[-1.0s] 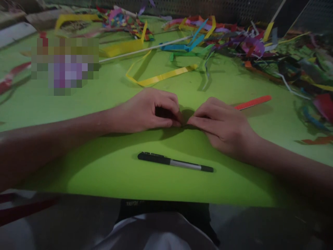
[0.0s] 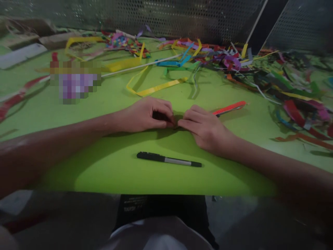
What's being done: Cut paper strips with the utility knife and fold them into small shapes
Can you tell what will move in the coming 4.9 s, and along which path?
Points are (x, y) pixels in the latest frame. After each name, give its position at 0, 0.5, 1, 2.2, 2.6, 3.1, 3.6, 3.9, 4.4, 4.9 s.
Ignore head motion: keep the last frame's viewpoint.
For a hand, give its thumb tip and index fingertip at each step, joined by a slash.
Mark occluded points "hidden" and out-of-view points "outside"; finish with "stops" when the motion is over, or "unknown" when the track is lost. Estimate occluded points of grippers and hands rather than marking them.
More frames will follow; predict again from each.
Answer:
orange utility knife: (222, 111) (223, 110) (221, 111) (221, 111) (222, 111) (221, 111) (223, 111) (222, 111) (220, 108) (217, 103)
left hand: (171, 125)/(173, 128) (168, 124)/(173, 127) (168, 124)/(172, 127) (177, 125)/(174, 128) (175, 122)/(172, 123) (172, 122)/(174, 124) (164, 123)/(172, 130) (162, 123)/(170, 132) (161, 122)/(173, 128) (166, 126)/(171, 133)

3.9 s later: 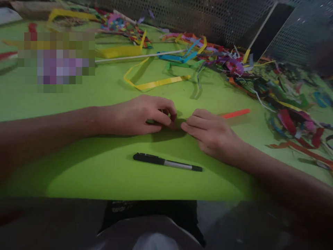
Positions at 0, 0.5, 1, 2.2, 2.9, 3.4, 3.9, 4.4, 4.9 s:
orange utility knife: (229, 115) (227, 112) (225, 107) (227, 112) (227, 113) (228, 113) (227, 113) (228, 115) (232, 120)

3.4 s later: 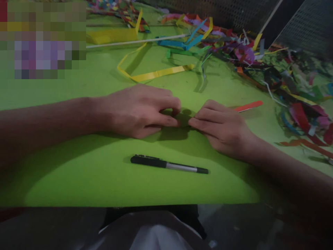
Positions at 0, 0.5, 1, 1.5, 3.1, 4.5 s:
orange utility knife: (241, 108) (240, 109) (241, 111) (245, 116) (263, 123) (253, 122)
left hand: (166, 121)/(173, 127) (165, 121)/(173, 130) (166, 121)/(172, 128) (170, 120)/(180, 130) (168, 120)/(178, 131) (173, 118)/(180, 124)
right hand: (197, 124)/(186, 127) (196, 124)/(185, 127) (196, 123)/(187, 128) (199, 122)/(185, 128) (200, 123)/(199, 135) (195, 123)/(190, 134)

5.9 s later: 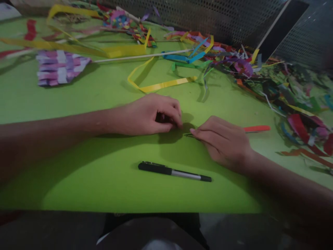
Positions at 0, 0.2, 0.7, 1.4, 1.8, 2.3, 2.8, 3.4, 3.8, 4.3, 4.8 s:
right hand: (197, 133)/(192, 140) (196, 133)/(192, 141) (196, 132)/(194, 140) (193, 132)/(190, 138) (198, 129)/(189, 133) (201, 130)/(194, 135) (199, 131)/(191, 136) stops

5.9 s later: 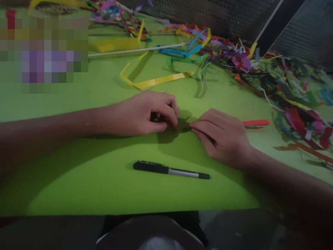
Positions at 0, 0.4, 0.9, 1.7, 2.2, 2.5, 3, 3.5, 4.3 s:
small green paper piece: (181, 126) (183, 127) (183, 126) (182, 127) (180, 123) (179, 123) (175, 117) (171, 112) (173, 115)
left hand: (167, 120)/(174, 130) (169, 126)/(176, 134) (172, 127)/(175, 132) (167, 124)/(177, 134) (172, 120)/(176, 126) (171, 118)/(175, 125) (173, 112)/(177, 109) (172, 112)/(175, 113) (170, 114)/(174, 116)

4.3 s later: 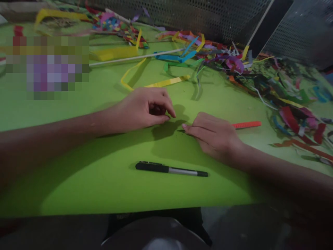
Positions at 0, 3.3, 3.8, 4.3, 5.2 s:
orange utility knife: (239, 126) hidden hidden hidden (238, 136)
left hand: (169, 116)/(172, 118) (170, 118)/(169, 118) (165, 119)/(168, 124) (163, 118)/(169, 125) (199, 129)/(211, 130)

